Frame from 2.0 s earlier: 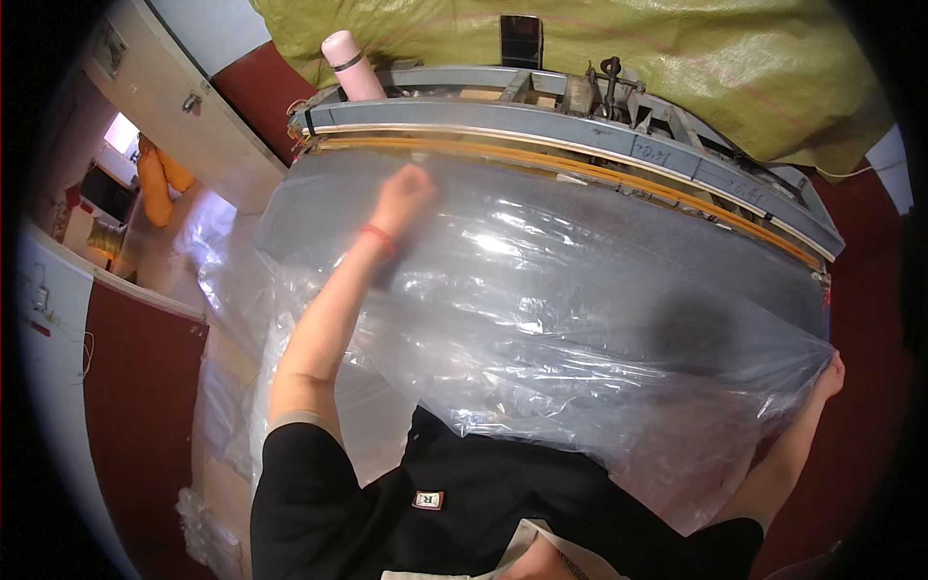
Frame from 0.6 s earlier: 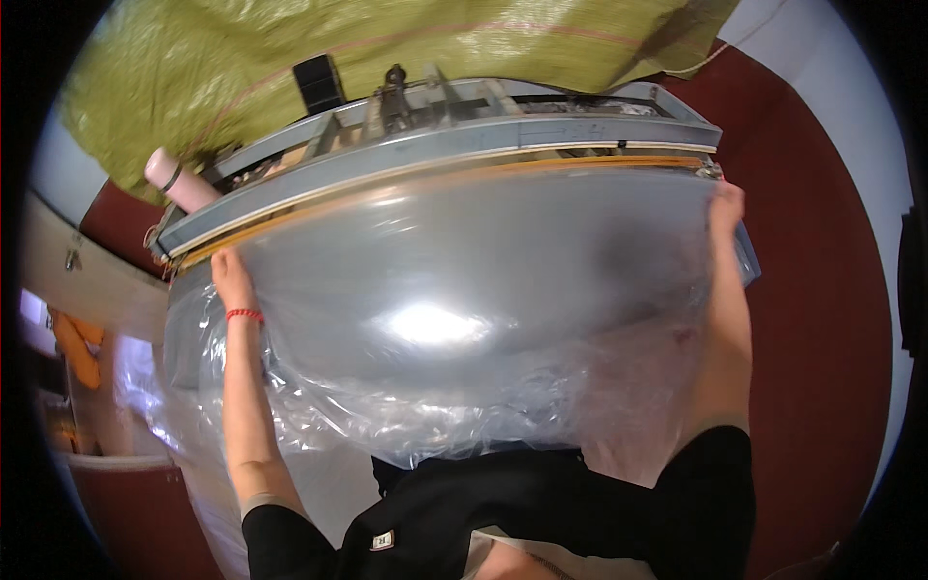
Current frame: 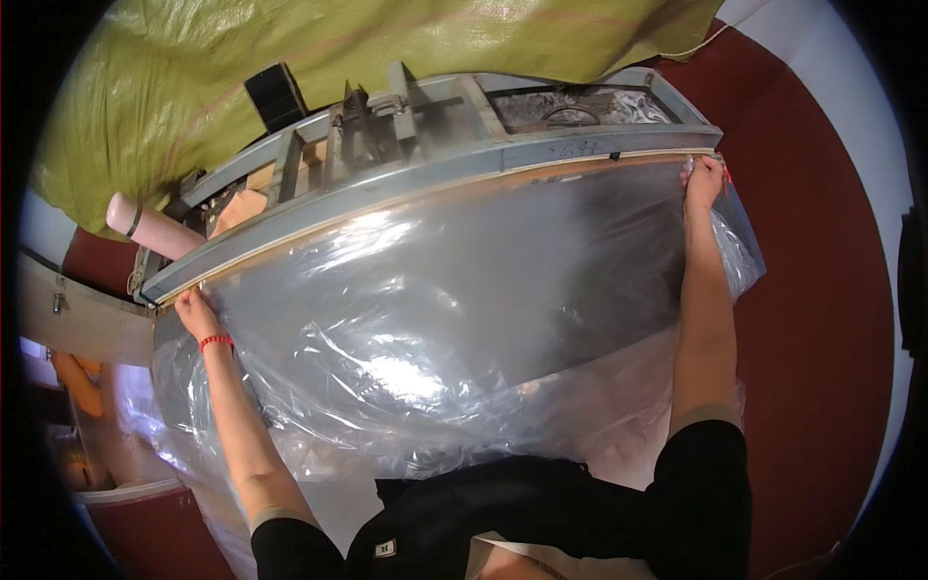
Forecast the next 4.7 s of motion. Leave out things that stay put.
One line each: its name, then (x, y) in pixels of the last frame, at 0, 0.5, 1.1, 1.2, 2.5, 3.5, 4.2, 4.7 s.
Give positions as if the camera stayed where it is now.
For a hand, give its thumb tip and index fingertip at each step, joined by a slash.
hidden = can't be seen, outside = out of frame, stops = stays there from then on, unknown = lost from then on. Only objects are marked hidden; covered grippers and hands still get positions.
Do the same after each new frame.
clear plastic sheet: (457, 319) (416, 355) (435, 404) (445, 401) (527, 339) (410, 412) (383, 371) (389, 366)
left hand: (195, 284)/(195, 290) (195, 331)/(195, 328) (301, 487)/(306, 485) (298, 486)/(303, 484) (566, 419)/(582, 368) (153, 482)/(136, 434) (244, 355)/(229, 335) (209, 312)/(202, 307)
right hand: (698, 158)/(700, 157) (574, 118)/(580, 109) (596, 200)/(602, 200) (650, 200)/(656, 203) (746, 233)/(749, 236) (747, 228)/(753, 229) (744, 221)/(750, 227) (771, 226)/(768, 226)

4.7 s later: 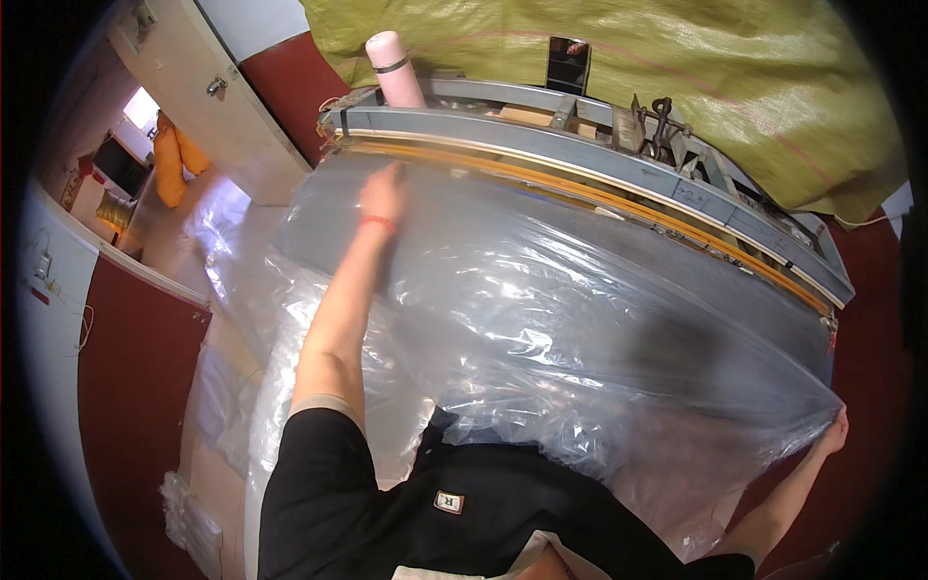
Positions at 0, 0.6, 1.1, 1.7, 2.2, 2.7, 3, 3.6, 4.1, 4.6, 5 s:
clear plastic sheet: (536, 326) (613, 326) (632, 312) (608, 321) (588, 365) (533, 386) (520, 378) (503, 317) (557, 324) (638, 374) (670, 395)
left hand: (403, 180)/(399, 173) (342, 158)/(343, 167) (360, 146)/(359, 153) (327, 160)/(326, 177) (541, 224)/(537, 228) (547, 284)/(540, 281) (535, 287)/(520, 286) (226, 148)/(212, 147) (343, 178)/(335, 166) (688, 371)/(689, 368) (696, 511)/(701, 510)
right hand: (843, 406)/(841, 407) (831, 338)/(829, 342) (834, 323)/(834, 331) (828, 329)/(829, 331) (848, 382)/(856, 376) (576, 300)/(569, 284) (558, 288)/(551, 275) (836, 374)/(832, 373) (831, 405)/(835, 404) (826, 388)/(824, 394) (825, 381)/(822, 388)

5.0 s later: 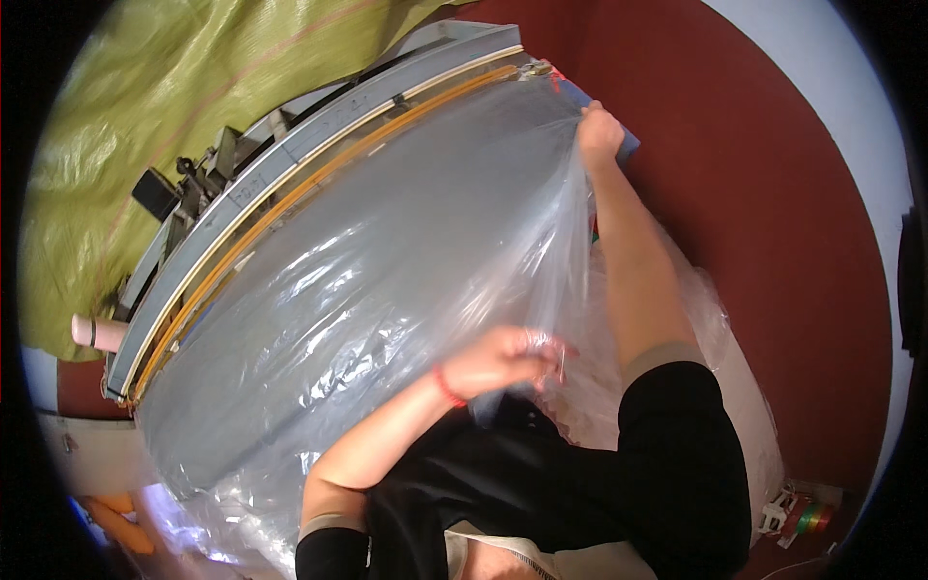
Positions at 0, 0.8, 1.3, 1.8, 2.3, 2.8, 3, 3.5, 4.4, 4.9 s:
clear plastic sheet: (428, 304) (267, 439) (312, 372) (334, 364) (328, 339) (336, 306) (327, 313) (318, 350) (403, 339) (345, 383)
right hand: (587, 108)/(594, 115) (589, 104)/(598, 108) (595, 105)/(605, 111) (639, 95)/(632, 100) (637, 75)/(627, 75) (506, 69)/(510, 75) (519, 67)/(519, 72) (324, 115)/(324, 98) (546, 132)/(554, 131) (546, 133)/(556, 134)

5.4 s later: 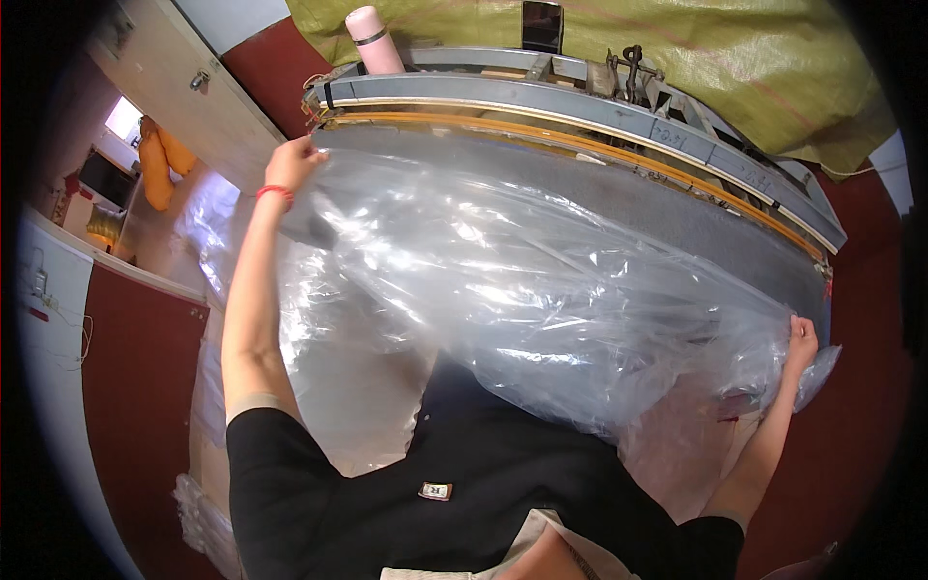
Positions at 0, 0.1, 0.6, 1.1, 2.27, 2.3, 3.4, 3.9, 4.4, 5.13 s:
clear plastic sheet: (536, 297) (538, 289) (552, 305) (557, 305) (586, 276) (587, 276) (553, 309) (563, 325) (619, 345) (598, 333)
left hand: (315, 160)/(309, 157) (342, 152)/(341, 141) (433, 206)/(434, 195) (439, 170)/(433, 170) (407, 117)/(405, 123) (407, 118)/(404, 123) (464, 206)/(490, 198) (555, 376)/(571, 325) (407, 351)/(408, 349) (332, 283)/(331, 278)
right hand: (796, 316)/(798, 323) (797, 317)/(798, 324) (797, 318)/(798, 326) (798, 319)/(798, 327) (783, 229)/(784, 237) (785, 231)/(786, 238) (714, 288)/(717, 271) (588, 161)/(574, 169) (845, 217)/(833, 207) (835, 239)/(826, 230)

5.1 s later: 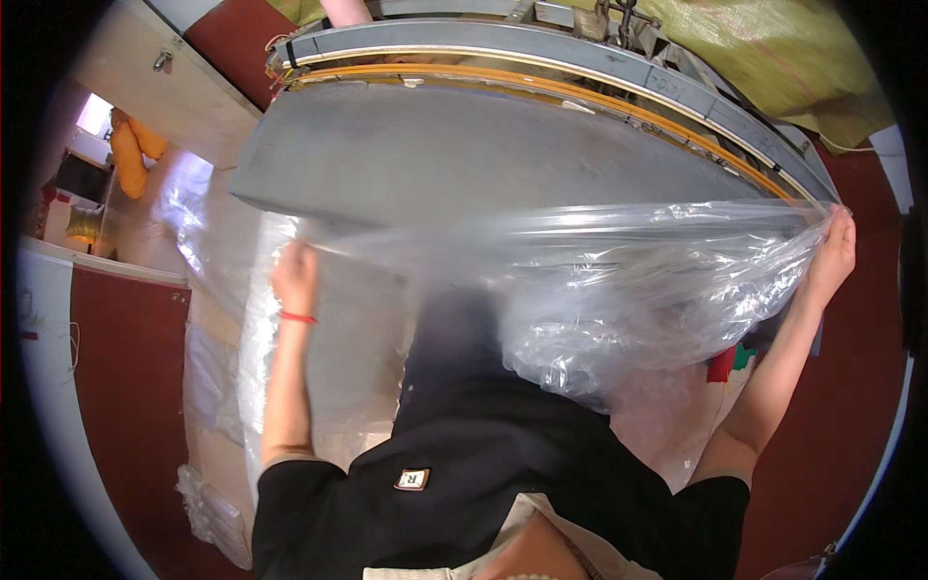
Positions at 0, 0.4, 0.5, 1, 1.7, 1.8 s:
clear plastic sheet: (594, 297) (582, 280) (580, 268) (480, 177) (499, 201) (502, 198)
left hand: (304, 251)/(303, 245) (361, 220)/(358, 163) (355, 238)/(351, 203) (152, 41)/(127, 31) (275, 96)/(252, 87) (279, 104)/(257, 96)
right hand: (844, 213)/(835, 203) (820, 243)/(814, 236) (826, 251)/(819, 244) (816, 256)/(807, 253) (821, 299)/(820, 307) (822, 302)/(821, 311)

